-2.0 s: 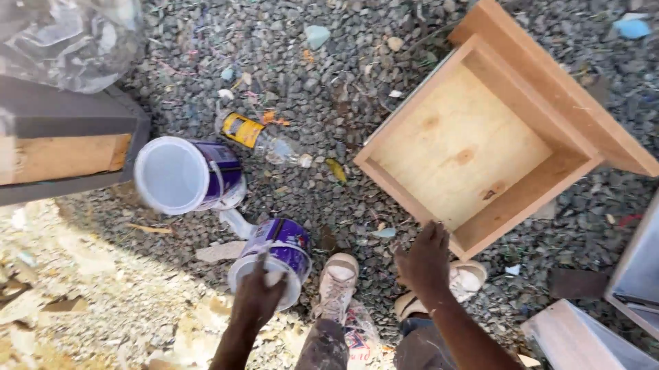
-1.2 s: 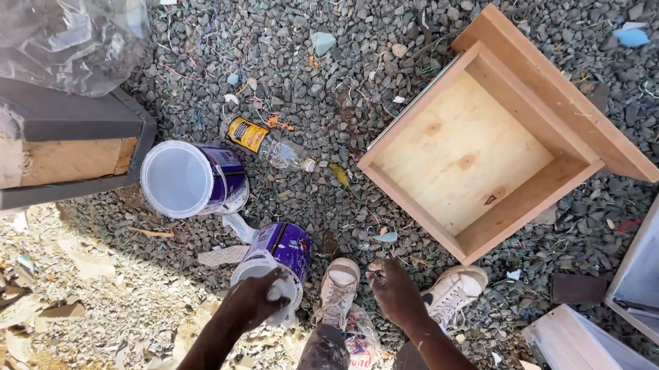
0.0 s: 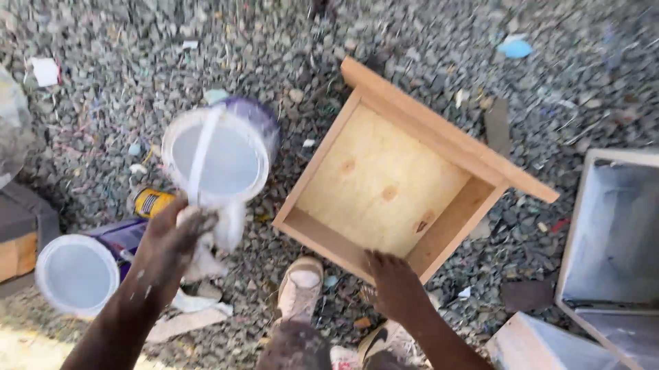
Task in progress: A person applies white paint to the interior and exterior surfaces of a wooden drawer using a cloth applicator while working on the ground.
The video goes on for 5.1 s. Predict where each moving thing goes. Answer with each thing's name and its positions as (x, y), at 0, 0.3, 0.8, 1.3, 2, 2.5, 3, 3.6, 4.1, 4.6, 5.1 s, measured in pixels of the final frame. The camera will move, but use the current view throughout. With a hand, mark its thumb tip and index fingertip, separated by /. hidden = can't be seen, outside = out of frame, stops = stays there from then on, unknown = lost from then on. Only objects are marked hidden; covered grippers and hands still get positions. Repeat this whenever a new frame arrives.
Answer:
wooden drawer: (396, 183) (394, 176) (378, 204) (372, 239) (376, 230) (383, 210) (389, 216) (382, 216) (382, 218) stops
paint-streaked purple bucket: (221, 152) (225, 129) (198, 162) stops
white cloth applicator: (214, 234) (192, 164) (134, 187) (186, 170) (212, 218) (451, 208) (403, 151) (454, 205) (405, 158) (362, 136) (375, 123)
left hand: (204, 228)/(217, 212) (168, 154)/(184, 148) (139, 196)/(125, 184) (181, 175)/(181, 154) (195, 226)/(204, 206) (436, 228)/(453, 214) (392, 164)/(406, 153) (447, 222)/(456, 214) (400, 178)/(412, 163) (367, 147)/(363, 143) (373, 140)/(372, 125)
right hand: (372, 298)/(371, 258) (336, 247)/(326, 216) (303, 251)/(304, 221) (314, 274)/(315, 252) (413, 267)/(443, 267) (416, 262)/(444, 259) (422, 263)/(443, 259) (418, 262)/(440, 260) (418, 266)/(439, 264) (417, 268)/(433, 265) (404, 270)/(448, 263)

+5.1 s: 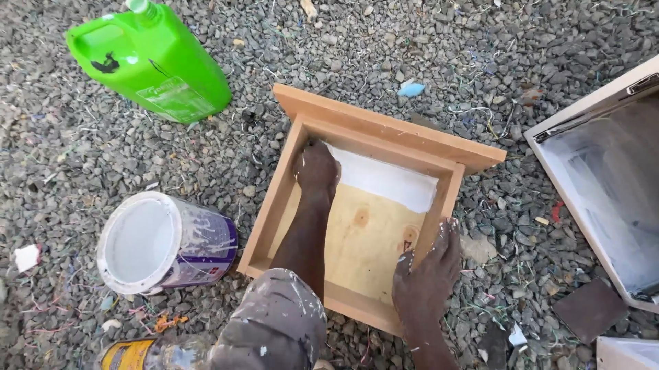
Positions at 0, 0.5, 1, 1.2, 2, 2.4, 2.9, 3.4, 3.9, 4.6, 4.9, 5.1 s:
wooden drawer: (356, 212) (357, 215) (364, 215) (355, 206) (340, 211) (343, 210) (349, 205) (367, 232) (357, 232) (347, 225) (334, 256) (340, 249)
white cloth applicator: (321, 150) (323, 154) (351, 189) (364, 172) (396, 228) (299, 162) (197, 262) (118, 238) (141, 231) (288, 271) (287, 261) (296, 262)
left hand: (326, 165)/(320, 154) (329, 158)/(322, 150) (362, 207)/(368, 189) (374, 187)/(377, 175) (403, 242)/(408, 221) (304, 175)/(300, 160) (190, 263)/(193, 246) (128, 240)/(107, 221) (144, 225)/(148, 219) (270, 276)/(267, 240) (279, 275)/(278, 248) (284, 270)/(282, 252)
right hand: (408, 261)/(444, 227) (402, 261)/(441, 230) (438, 253)/(448, 229) (437, 253)/(450, 230) (413, 284)/(444, 247) (408, 237)/(431, 235) (410, 263)/(426, 237) (431, 275)/(449, 266) (424, 281)/(434, 273) (392, 297)/(407, 288) (378, 285)/(420, 258) (417, 201)/(435, 168)

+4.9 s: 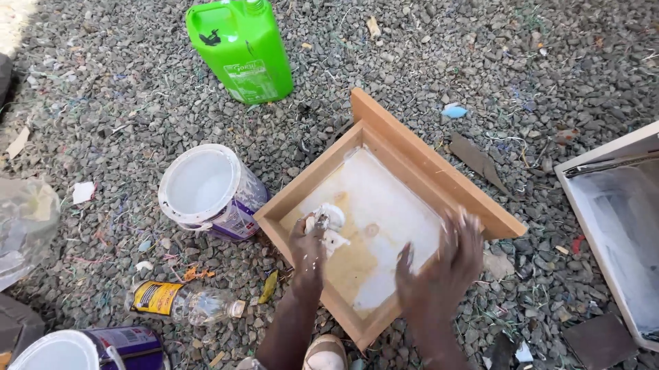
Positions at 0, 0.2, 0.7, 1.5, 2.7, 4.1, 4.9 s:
wooden drawer: (373, 221) (372, 224) (385, 238) (369, 212) (379, 217) (391, 223) (388, 225)
white cloth applicator: (327, 225) (333, 230) (360, 205) (428, 193) (322, 196) (341, 179) (315, 221)
left hand: (320, 235)/(321, 214) (323, 234)/(322, 220) (360, 201)/(355, 192) (418, 183)/(423, 190) (334, 201)/(330, 196) (345, 192)/(344, 181) (326, 226)/(323, 226)
right hand: (407, 246)/(449, 219) (444, 192)/(462, 166) (435, 287)/(460, 287) (462, 192)/(465, 169) (456, 191)/(456, 182) (458, 188)/(465, 178) (457, 192)/(463, 180)

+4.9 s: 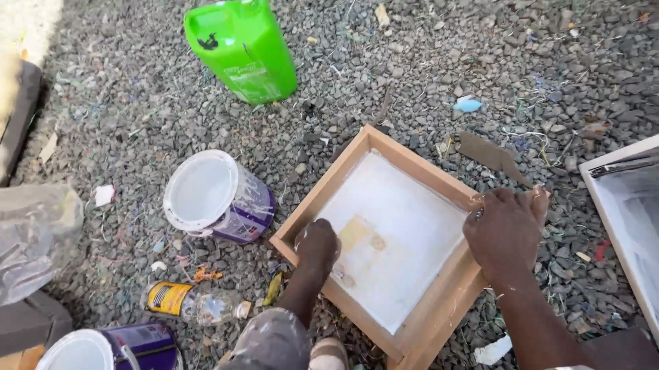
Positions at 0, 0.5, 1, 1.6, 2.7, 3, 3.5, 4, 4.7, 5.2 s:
wooden drawer: (393, 245) (386, 240) (386, 239) (419, 254) (376, 262) (372, 257) (367, 263) (373, 268) (368, 260) (367, 265)
white cloth applicator: (317, 232) (285, 259) (314, 247) (179, 197) (361, 208) (374, 176) (386, 188) (421, 245) (363, 192) (331, 211)
left hand: (328, 238)/(325, 237) (289, 267)/(279, 251) (319, 255)/(305, 238) (188, 193)/(136, 163) (349, 202)/(353, 189) (376, 198)/(375, 186) (391, 206)/(388, 188) (407, 251)/(413, 238) (364, 217)/(367, 197) (349, 232)/(342, 220)
right hand: (474, 214)/(483, 200) (459, 204)/(486, 175) (462, 201)/(483, 177) (507, 248)/(533, 259) (459, 198)/(474, 190) (468, 218)/(473, 229) (472, 210)/(472, 228) (454, 223)/(457, 199) (433, 225)/(446, 196) (437, 226)/(444, 200)

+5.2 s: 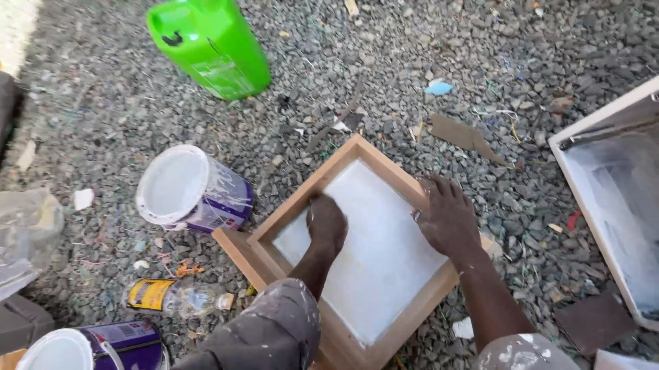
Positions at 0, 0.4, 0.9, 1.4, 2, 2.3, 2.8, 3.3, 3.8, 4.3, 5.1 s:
wooden drawer: (352, 255) (361, 256) (360, 254) (359, 258) (358, 250) (358, 249) (357, 253) (354, 249) (359, 248) (358, 249) (376, 190)
white cloth applicator: (317, 203) (343, 196) (384, 187) (349, 179) (391, 243) (333, 191) (355, 181) (372, 225) (368, 257) (364, 253) (254, 54)
left hand: (336, 223)/(329, 211) (354, 220)/(355, 201) (389, 200)/(383, 186) (361, 194)/(364, 180) (379, 257)/(388, 242) (341, 218)/(345, 196) (355, 195)/(360, 177) (371, 247)/(370, 222) (359, 268)/(368, 252) (359, 260)/(365, 246) (229, 79)/(233, 36)
right hand: (419, 210)/(426, 184) (425, 203)/(426, 186) (454, 201)/(442, 185) (456, 179)/(436, 181) (436, 190)/(432, 184) (432, 191)/(431, 187) (429, 194)/(431, 190) (430, 194)/(432, 186) (431, 194)/(434, 185) (421, 200)/(436, 185) (470, 225)/(487, 232)

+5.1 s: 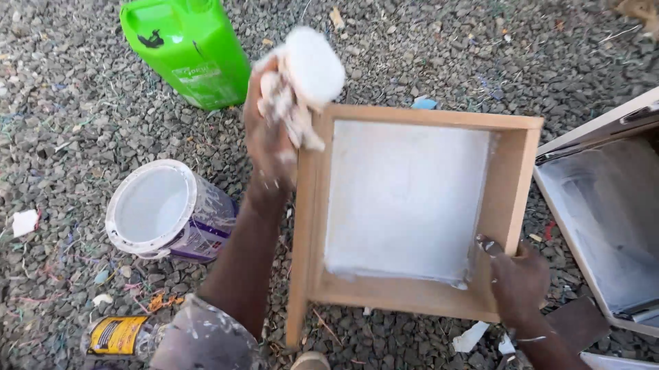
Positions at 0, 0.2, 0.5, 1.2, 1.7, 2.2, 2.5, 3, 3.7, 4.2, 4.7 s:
wooden drawer: (410, 211) (436, 161) (433, 155) (435, 168) (427, 172) (428, 161) (419, 179) (412, 169) (415, 160) (417, 165) (426, 168)
white cloth applicator: (304, 80) (283, 28) (235, 142) (181, 187) (237, 252) (443, 239) (413, 236) (326, 184) (376, 243) (332, 186) (321, 196)
left hand: (279, 104)/(282, 63) (258, 47)/(289, 30) (215, 147)/(220, 128) (189, 200)/(198, 195) (225, 240)/(244, 227) (444, 253)/(441, 253) (415, 240)/(416, 237) (343, 198)/(339, 190) (371, 264)/(374, 237) (347, 202)/(343, 179) (339, 210)/(330, 203)
right hand: (488, 242)/(502, 248) (485, 234)/(496, 230) (473, 244)/(490, 241) (464, 261)/(482, 253) (456, 269)/(483, 252) (462, 264)/(501, 245) (447, 272)/(479, 243) (438, 260)/(476, 234) (447, 255)/(472, 238) (449, 259)/(471, 241) (449, 264)/(471, 247)

